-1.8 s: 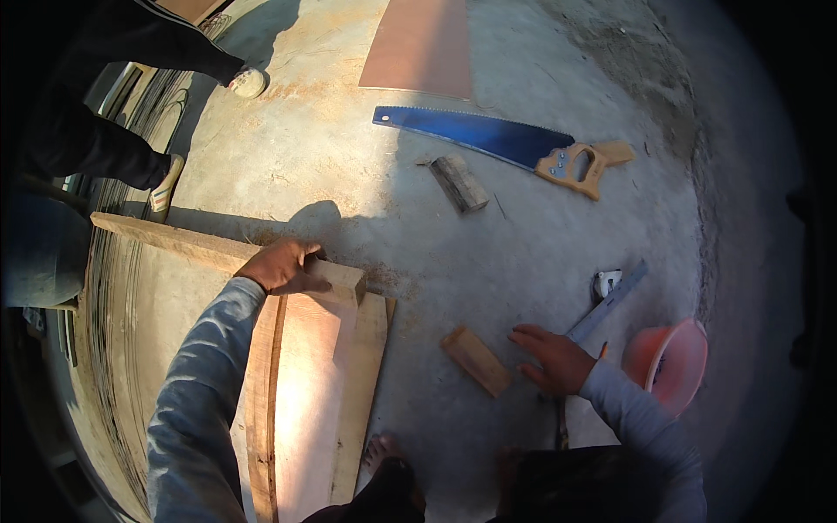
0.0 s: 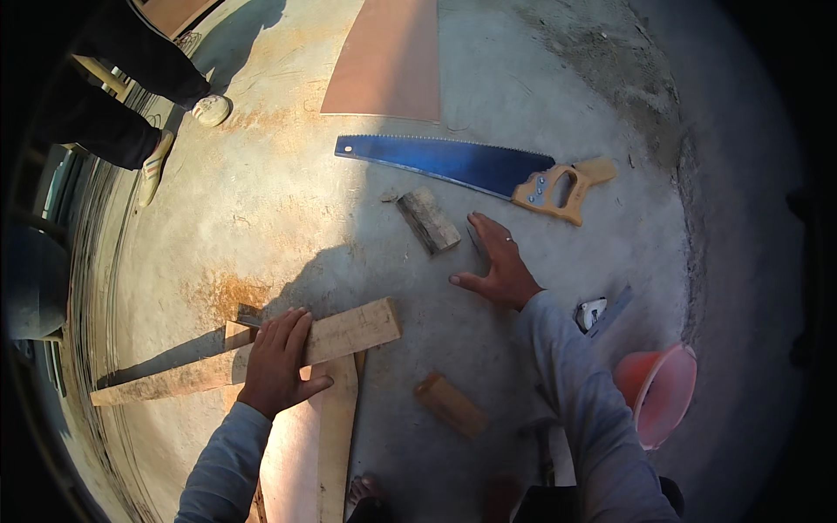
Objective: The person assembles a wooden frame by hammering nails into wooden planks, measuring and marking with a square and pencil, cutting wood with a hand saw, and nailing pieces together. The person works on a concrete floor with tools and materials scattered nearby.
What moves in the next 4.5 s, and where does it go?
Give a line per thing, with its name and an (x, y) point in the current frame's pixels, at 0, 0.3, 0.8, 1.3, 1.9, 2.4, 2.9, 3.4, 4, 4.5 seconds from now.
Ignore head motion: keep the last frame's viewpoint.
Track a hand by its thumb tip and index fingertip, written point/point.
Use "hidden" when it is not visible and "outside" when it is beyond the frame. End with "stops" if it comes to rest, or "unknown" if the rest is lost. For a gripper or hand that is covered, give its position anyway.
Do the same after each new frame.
long wooden plank: (255, 358) (260, 353) (255, 353) (237, 359) (238, 361) (244, 359) (243, 359) (240, 361) (241, 371) (250, 387)
blue hand saw with wooden handle: (471, 167) (474, 165) (469, 206) (425, 365) (429, 444) (440, 466) (435, 446) (432, 439) (409, 422) (426, 460)
left hand: (329, 373)/(307, 314) (355, 361)/(329, 307) (351, 349)/(327, 305) (349, 346)/(330, 303) (370, 282)/(363, 287) (364, 282)/(359, 283) (363, 280)/(356, 283) (367, 284)/(356, 285) (353, 300)/(347, 295) (352, 330)/(339, 322)
right hand: (456, 272)/(474, 218) (554, 223)/(557, 193) (543, 302)/(549, 273) (467, 522)/(481, 470) outside/(453, 518) outside outside/(459, 522) outside outside outside

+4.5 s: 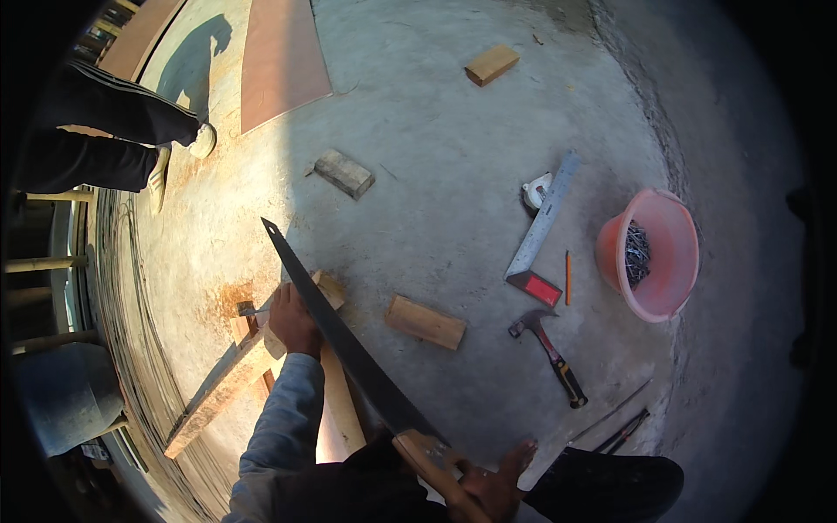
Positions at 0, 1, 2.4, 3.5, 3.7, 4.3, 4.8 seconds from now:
blue hand saw with wooden handle: (364, 370) (384, 380) (358, 342) (359, 346) (342, 325) (362, 352) (330, 309)
left hand: (313, 289)/(304, 287) (334, 316)/(322, 301) (310, 278)/(305, 276) (312, 278)/(303, 279) (310, 279)/(300, 286) (310, 281)/(300, 285) (301, 276)/(293, 278)
right hand: (451, 504)/(452, 482) (466, 514)/(475, 507) (432, 463)/(444, 444) (421, 456)/(432, 438) (416, 449)/(422, 428) (425, 462)/(434, 445) (405, 443)/(408, 419)

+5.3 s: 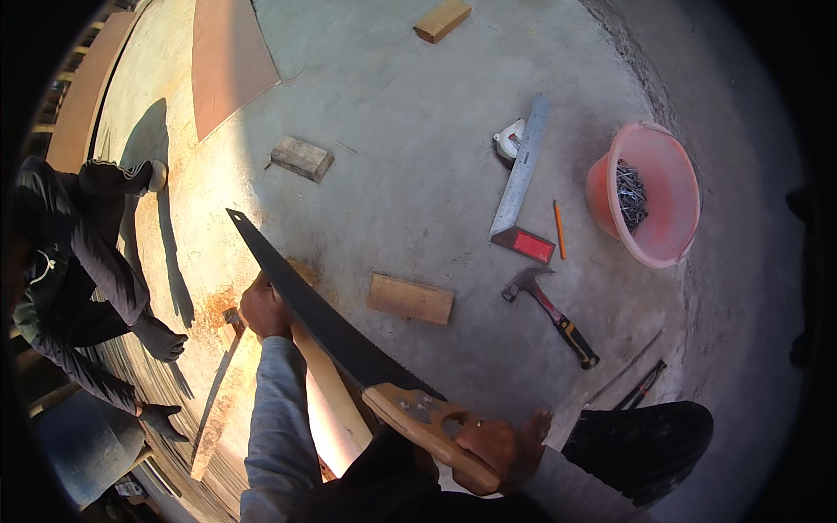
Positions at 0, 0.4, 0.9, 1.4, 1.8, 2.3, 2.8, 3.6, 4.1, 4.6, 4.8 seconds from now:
blue hand saw with wooden handle: (344, 346) (341, 337) (292, 290) (334, 331) (329, 327) (287, 284) (328, 317) (303, 293) (293, 287) (317, 304) (296, 287)
right hand: (428, 444)/(437, 430) (425, 442)/(435, 422) (390, 415)/(392, 394) (413, 434)/(421, 411) (409, 428)/(410, 403) (380, 400)/(380, 377) (404, 412)/(412, 395) (385, 400)/(385, 374) (382, 396)/(379, 367) (392, 403)/(392, 377) (380, 394)/(382, 372)

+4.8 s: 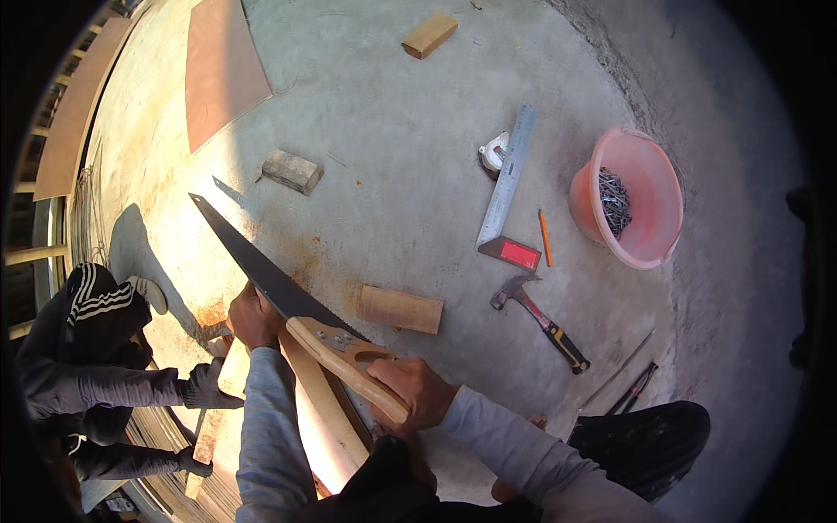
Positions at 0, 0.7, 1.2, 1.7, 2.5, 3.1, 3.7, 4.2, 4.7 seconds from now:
long wooden plank: (233, 373) (232, 373) (233, 371) (223, 372) (236, 384) (258, 419) (250, 415) (240, 406) (215, 399)
blue hand saw with wooden handle: (288, 298) (291, 299) (303, 299) (338, 220) (321, 212) stops
left hand: (263, 277)/(264, 282) (259, 279)/(261, 280) (260, 282)/(266, 288) (293, 297)/(278, 262) (318, 298)/(294, 286) (232, 439)/(247, 433) (227, 424)/(230, 416) (206, 412)/(212, 408) (191, 405)/(196, 398)
right hand: (373, 404)/(374, 382) (375, 410)/(372, 381) (379, 393)/(374, 367) (435, 299)/(434, 289) (298, 281)/(309, 276) (350, 350)/(327, 303) (398, 359)/(362, 329) (365, 387)/(331, 362) (352, 370)/(316, 344)

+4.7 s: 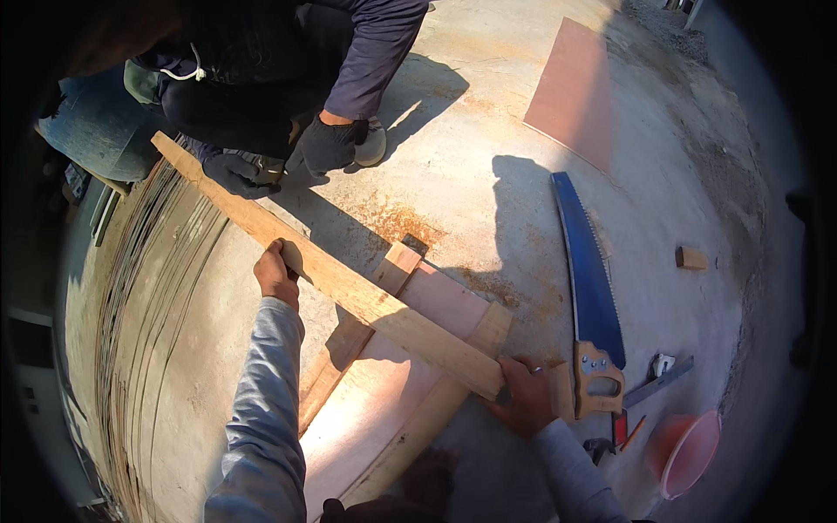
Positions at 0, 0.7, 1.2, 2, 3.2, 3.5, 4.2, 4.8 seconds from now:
long wooden plank: (327, 276) (342, 260) (359, 256) (365, 254) (381, 251) (370, 247) (377, 251) (377, 250)
orange pencil: (632, 433) (632, 433) (632, 433) (632, 433) (631, 451) (623, 405) (462, 342) (458, 349)
claw hammer with red and black handle: (596, 451) (596, 451) (596, 451) (596, 451) (596, 451) (584, 424) (604, 379) (604, 379)
left hand: (274, 240)/(282, 242) (259, 217)/(264, 219) (273, 194)/(278, 199) (323, 255)/(319, 257) (411, 306)/(399, 267) (412, 310)/(393, 271) stops
right hand: (486, 399)/(499, 360) (459, 349)/(474, 303) (454, 350)/(475, 301) (454, 347)/(478, 309) (631, 456)/(637, 455) (617, 404)/(622, 399) (453, 351)/(480, 329) (456, 351)/(475, 330)

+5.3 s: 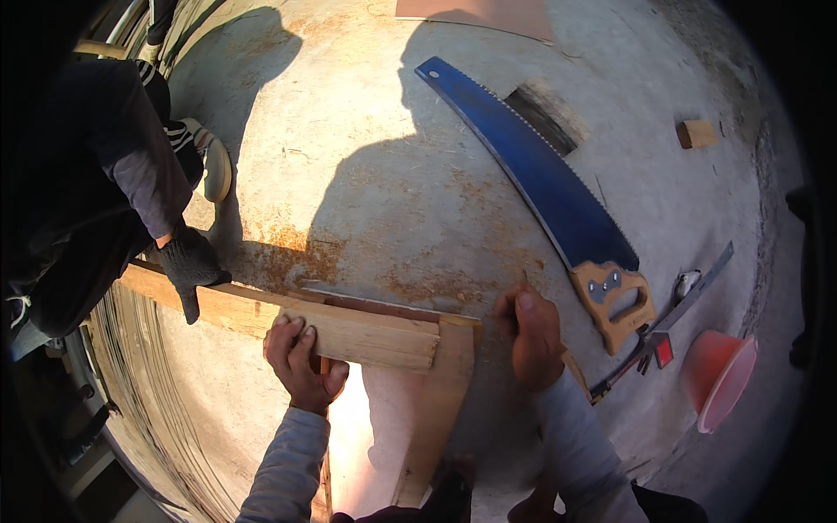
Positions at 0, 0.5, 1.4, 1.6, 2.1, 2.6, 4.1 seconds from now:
long wooden plank: (275, 316) (263, 317) (254, 313) (255, 313) (256, 313) (256, 312) (340, 376)
orange pencil: (526, 281) (396, 300) (347, 269) (347, 268) (347, 267) (348, 267) (553, 411)
left hand: (349, 363)/(310, 331) (352, 356)/(313, 329) (360, 359)/(325, 334) (358, 357)/(323, 335) (357, 358)/(322, 334) (358, 358)/(324, 333) (356, 386)/(328, 342)
right hand: (517, 295)/(491, 309) (393, 326)/(383, 246) (335, 295)/(344, 296) (332, 295)/(344, 296) (329, 295)/(342, 297) (329, 293)/(341, 298) (532, 413)/(537, 370)

